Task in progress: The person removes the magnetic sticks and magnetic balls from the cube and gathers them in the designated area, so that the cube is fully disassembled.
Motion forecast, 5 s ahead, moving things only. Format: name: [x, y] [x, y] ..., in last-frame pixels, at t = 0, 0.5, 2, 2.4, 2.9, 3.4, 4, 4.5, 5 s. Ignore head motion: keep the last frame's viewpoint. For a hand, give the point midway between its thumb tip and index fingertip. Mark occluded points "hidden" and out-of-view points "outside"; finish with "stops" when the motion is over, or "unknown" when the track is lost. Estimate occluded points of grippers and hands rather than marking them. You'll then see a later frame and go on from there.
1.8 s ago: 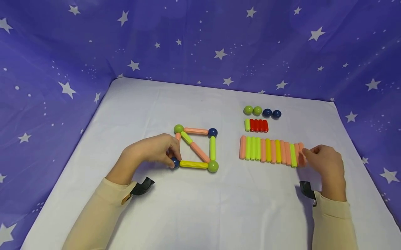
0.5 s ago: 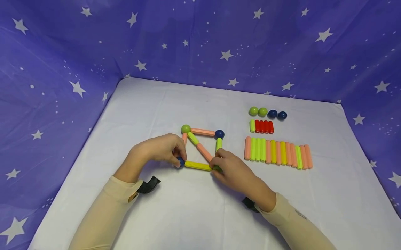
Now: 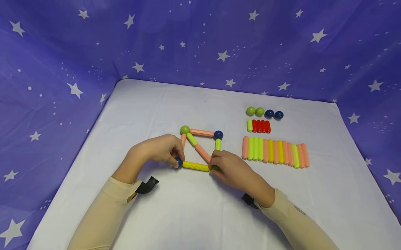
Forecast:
green magnetic ball: [216, 168] hidden [291, 120] [287, 117] stops
long lime green magnetic stick: [218, 147] [218, 147] [218, 147] [218, 147] [218, 147] [218, 147] [218, 149] [255, 145] [313, 149]
right hand: [209, 173] [209, 174] [288, 119] [289, 115] [294, 114] [262, 122] [218, 151] [256, 144] [313, 150]

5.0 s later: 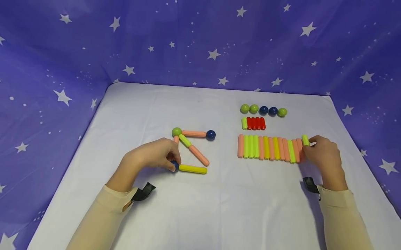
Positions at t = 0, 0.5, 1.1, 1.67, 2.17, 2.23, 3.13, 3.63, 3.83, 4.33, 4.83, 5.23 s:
long lime green magnetic stick: [306, 144] [305, 149] [303, 150] stops
long pink magnetic stick: [199, 155] [199, 155] [199, 155] [194, 152] [197, 154] [198, 154] [299, 135] [307, 148] [306, 149] stops
right hand: [308, 145] [305, 149] [279, 138] [190, 154] [196, 157] [196, 157] [294, 131] [301, 140] [300, 142] [280, 133] [188, 144] [182, 146]

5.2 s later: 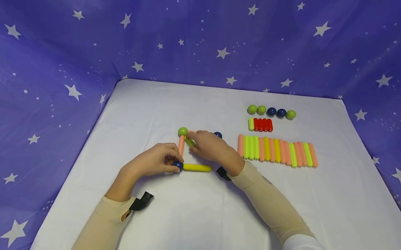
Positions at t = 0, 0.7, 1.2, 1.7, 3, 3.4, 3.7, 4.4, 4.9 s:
short lime green magnetic stick: [190, 143] [222, 145] [272, 123] [275, 124] stops
dark blue magnetic ball: [217, 135] [217, 135] [217, 135] [217, 135] [214, 136] [214, 141] [218, 141] [274, 126] [301, 122]
long pink magnetic stick: [194, 133] [194, 133] [194, 133] [194, 133] [194, 133] [199, 137] stops
right hand: [188, 145] [222, 145] [272, 124] [276, 124] [211, 138] [210, 143] [216, 141] [269, 125] [297, 122]

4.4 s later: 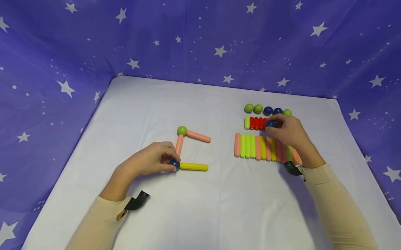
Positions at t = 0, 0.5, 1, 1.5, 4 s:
dark blue magnetic ball: [271, 125] [297, 121] [296, 115] [296, 116] [300, 115]
left hand: [176, 168] [176, 168] [176, 168] [176, 167] [181, 131]
right hand: [266, 124] [293, 121] [295, 116] [293, 114] [286, 134]

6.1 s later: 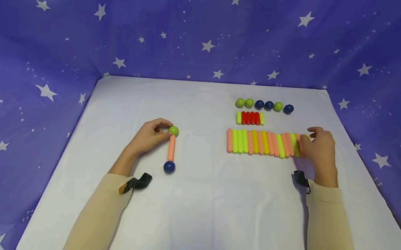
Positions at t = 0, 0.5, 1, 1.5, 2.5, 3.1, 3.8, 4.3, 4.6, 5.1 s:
green magnetic ball: [174, 131] [183, 136] [203, 139] [268, 110] [298, 111] stops
dark blue magnetic ball: [169, 167] [173, 172] [172, 172] [175, 170] [176, 166] [202, 148] [207, 161] [258, 137] [304, 117] [306, 116]
long pink magnetic stick: [172, 149] [179, 154] [179, 153] [180, 151] [179, 148] [186, 144] [180, 146] [182, 140] stops
left hand: [171, 130] [184, 139] [182, 141] [183, 142] [183, 137] [177, 142] [179, 150] [180, 141] stops
right hand: [304, 133] [192, 138] [199, 140] [267, 107] [304, 105] [250, 129] [203, 163] [255, 137] [301, 116] [306, 115]

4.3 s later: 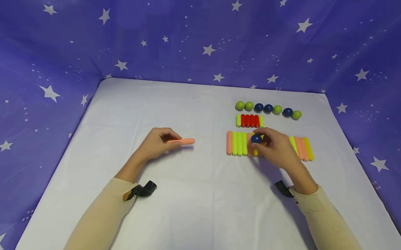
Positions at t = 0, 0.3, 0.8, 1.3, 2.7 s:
dark blue magnetic ball: [256, 139] [302, 120] [304, 119] [303, 116] [308, 114]
long pink magnetic stick: [182, 142] [182, 141] [182, 141] [183, 140] [236, 114]
left hand: [180, 143] [180, 142] [179, 141] [179, 141] [235, 114]
right hand: [254, 139] [300, 119] [305, 118] [305, 115] [262, 154]

